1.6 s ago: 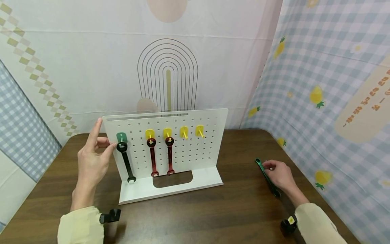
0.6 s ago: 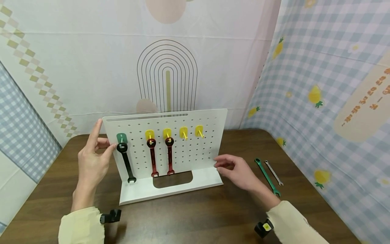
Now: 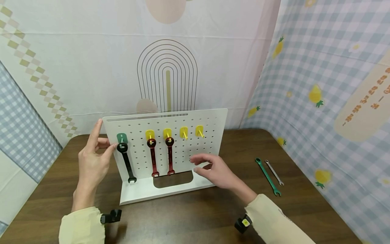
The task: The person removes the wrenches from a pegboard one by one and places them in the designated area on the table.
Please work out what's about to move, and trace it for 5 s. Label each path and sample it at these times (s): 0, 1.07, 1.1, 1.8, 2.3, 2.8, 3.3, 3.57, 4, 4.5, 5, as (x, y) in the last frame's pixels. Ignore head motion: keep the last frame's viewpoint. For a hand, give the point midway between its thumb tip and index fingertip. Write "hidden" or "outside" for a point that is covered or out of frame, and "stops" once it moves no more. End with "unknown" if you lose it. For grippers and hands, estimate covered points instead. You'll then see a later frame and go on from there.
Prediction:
red combination wrench: (171, 157) (171, 157) (171, 157) (171, 157) (171, 158) (174, 162) (176, 164) (176, 164) (176, 164) (177, 164) (186, 166)
right hand: (194, 164) (176, 166) (176, 166) (173, 164) (172, 164) (176, 165) (177, 165) (177, 165) (176, 165) (178, 164) (186, 166)

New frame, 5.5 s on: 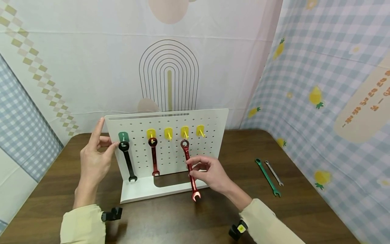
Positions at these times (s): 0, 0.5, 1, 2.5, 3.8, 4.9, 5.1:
red combination wrench: (190, 170) (195, 172) (199, 172) (213, 172) (222, 174) (230, 175) (231, 175)
right hand: (190, 168) (194, 169) (199, 168) (212, 169) (222, 171) (229, 172) (230, 172)

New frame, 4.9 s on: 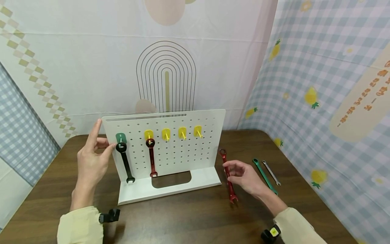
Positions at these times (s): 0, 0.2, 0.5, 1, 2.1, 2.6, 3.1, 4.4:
red combination wrench: (228, 175) (229, 175) (232, 175) (237, 176) (247, 176) (251, 177) (256, 177) (257, 179)
right hand: (227, 172) (227, 172) (231, 171) (236, 172) (246, 172) (250, 173) (255, 173) (256, 175)

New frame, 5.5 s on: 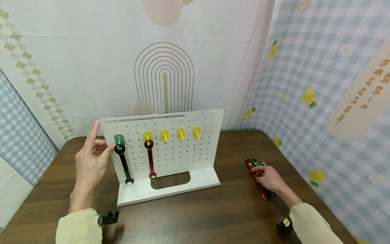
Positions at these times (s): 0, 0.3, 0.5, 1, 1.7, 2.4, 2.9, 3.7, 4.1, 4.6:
right hand: (255, 174) (256, 174) (257, 173) (247, 167) (221, 164) (206, 164) (197, 165) (183, 166) (176, 166) (173, 164)

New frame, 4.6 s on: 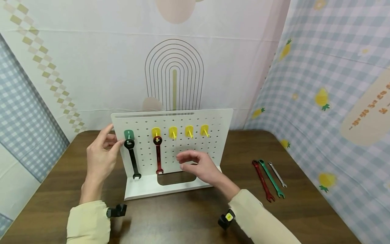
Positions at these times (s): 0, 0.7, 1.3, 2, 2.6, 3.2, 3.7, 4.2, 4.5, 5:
red combination wrench: (158, 156) (158, 156) (158, 156) (158, 156) (159, 158) (159, 162) (160, 165) (160, 166) (160, 166) (166, 166)
right hand: (180, 162) (174, 160) (166, 159) (159, 160) (158, 161) (159, 162) (160, 163) (159, 164) (159, 164) (166, 163)

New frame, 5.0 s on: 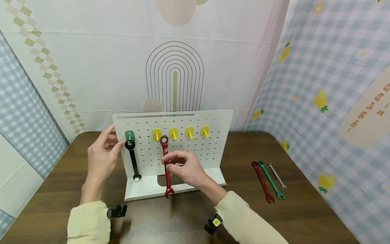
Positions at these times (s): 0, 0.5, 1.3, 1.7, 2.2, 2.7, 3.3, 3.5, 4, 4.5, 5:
red combination wrench: (167, 166) (174, 169) (185, 174) (190, 174) (197, 174) (203, 173) (212, 174) (215, 174) (219, 174) (224, 175) (229, 174)
right hand: (166, 164) (173, 166) (184, 170) (189, 171) (196, 169) (202, 169) (211, 169) (214, 169) (218, 169) (222, 170) (227, 170)

